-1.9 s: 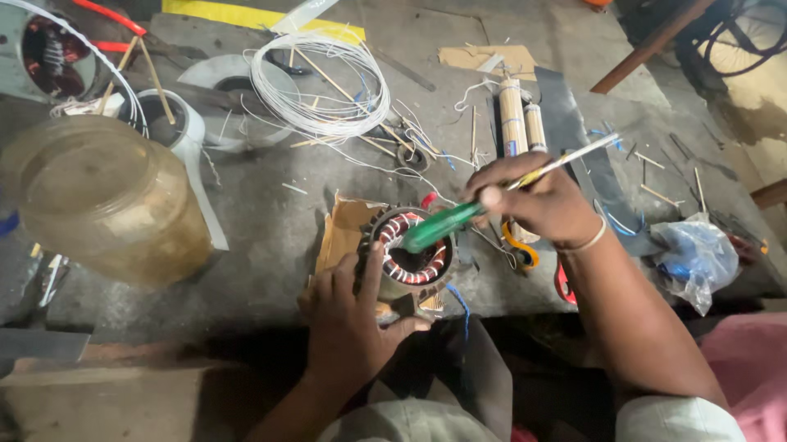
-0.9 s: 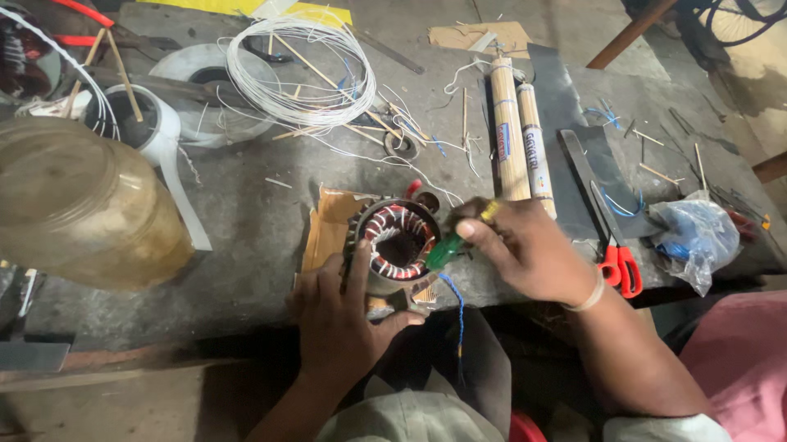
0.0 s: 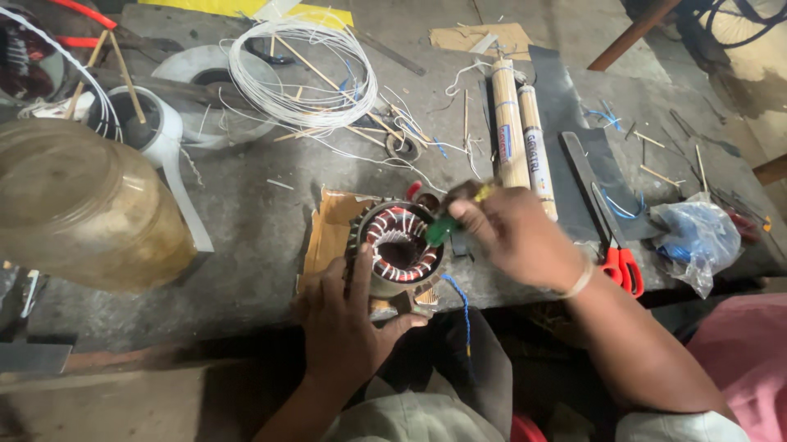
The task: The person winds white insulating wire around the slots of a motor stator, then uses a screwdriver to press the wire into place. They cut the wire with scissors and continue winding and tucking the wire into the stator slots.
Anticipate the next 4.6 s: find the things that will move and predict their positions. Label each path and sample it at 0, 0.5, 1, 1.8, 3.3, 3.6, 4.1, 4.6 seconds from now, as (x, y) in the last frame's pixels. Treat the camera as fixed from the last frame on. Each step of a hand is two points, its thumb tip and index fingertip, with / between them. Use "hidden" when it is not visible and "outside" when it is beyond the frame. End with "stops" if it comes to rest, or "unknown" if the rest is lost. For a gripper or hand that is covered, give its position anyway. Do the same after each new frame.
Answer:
green-handled screwdriver: (472, 203) (454, 146) (475, 216) hidden (484, 200) stops
motor stator with copper windings: (396, 248) (396, 248) (391, 250) (402, 274) (390, 254) (390, 254) (383, 256) (377, 257)
left hand: (423, 325)/(364, 248) (416, 319)/(360, 246) (344, 296)/(324, 260) (341, 285)/(344, 252) (359, 265)/(367, 244) (337, 270)/(373, 250) (353, 263)/(357, 257) (346, 267)/(357, 265)
right hand: (476, 191)/(467, 195) (427, 164)/(421, 172) (464, 196)/(481, 202) (448, 178)/(430, 210) (464, 237)/(430, 235) (462, 233)/(430, 232) (451, 235)/(424, 235) (468, 213)/(464, 211)

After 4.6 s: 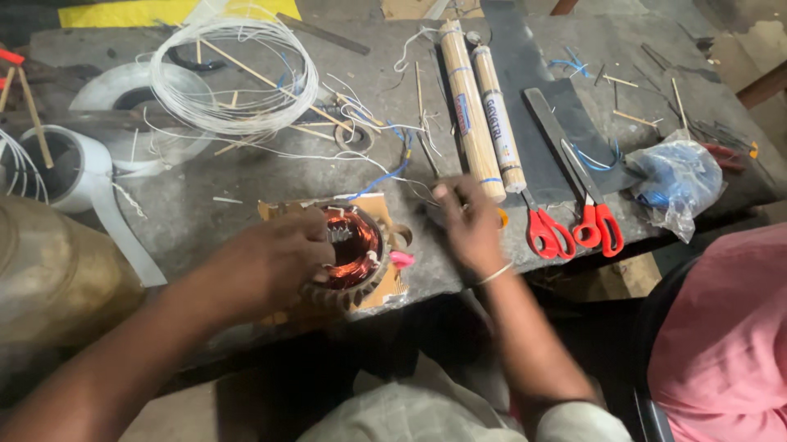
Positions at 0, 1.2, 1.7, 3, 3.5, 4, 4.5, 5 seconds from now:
small pale flat strip: hidden (461, 133) (386, 186) (393, 192) (392, 192) (397, 194) (388, 201) (378, 196)
left hand: (311, 272)/(324, 267) (343, 214)/(348, 199) (352, 221)/(361, 188) (354, 223)/(347, 213) (333, 213)/(343, 212) (343, 213)/(349, 206) (335, 208)/(353, 200) (346, 206)/(360, 188)
right hand: (435, 193)/(433, 190) (474, 145)/(472, 143) (399, 194)/(399, 187) (404, 197)/(398, 199) (405, 200)/(398, 195) (410, 203)/(406, 197) (404, 205)/(403, 198) (383, 204)/(384, 196)

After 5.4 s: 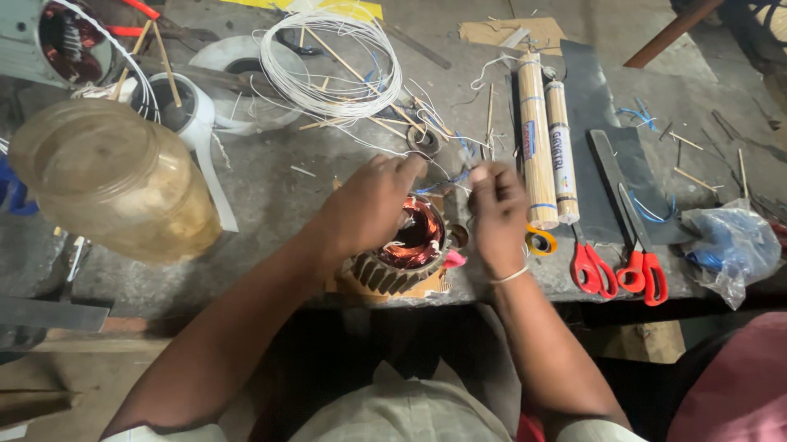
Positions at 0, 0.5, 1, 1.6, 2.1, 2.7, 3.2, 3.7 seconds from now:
small pale flat strip: (467, 179) (465, 177) (458, 194) (461, 212) (462, 202) (453, 202) (449, 191) (432, 164)
left hand: (400, 206)/(418, 173) (400, 209)/(411, 198) (398, 208)/(416, 201) (412, 215)/(411, 202) (401, 209)/(412, 178) stops
right hand: (477, 172)/(475, 174) (481, 186)/(479, 169) (468, 192)/(480, 198) (435, 217)/(428, 207) (431, 218)/(418, 207) (446, 189)/(436, 179) (423, 196)/(420, 181) (428, 174)/(439, 158)

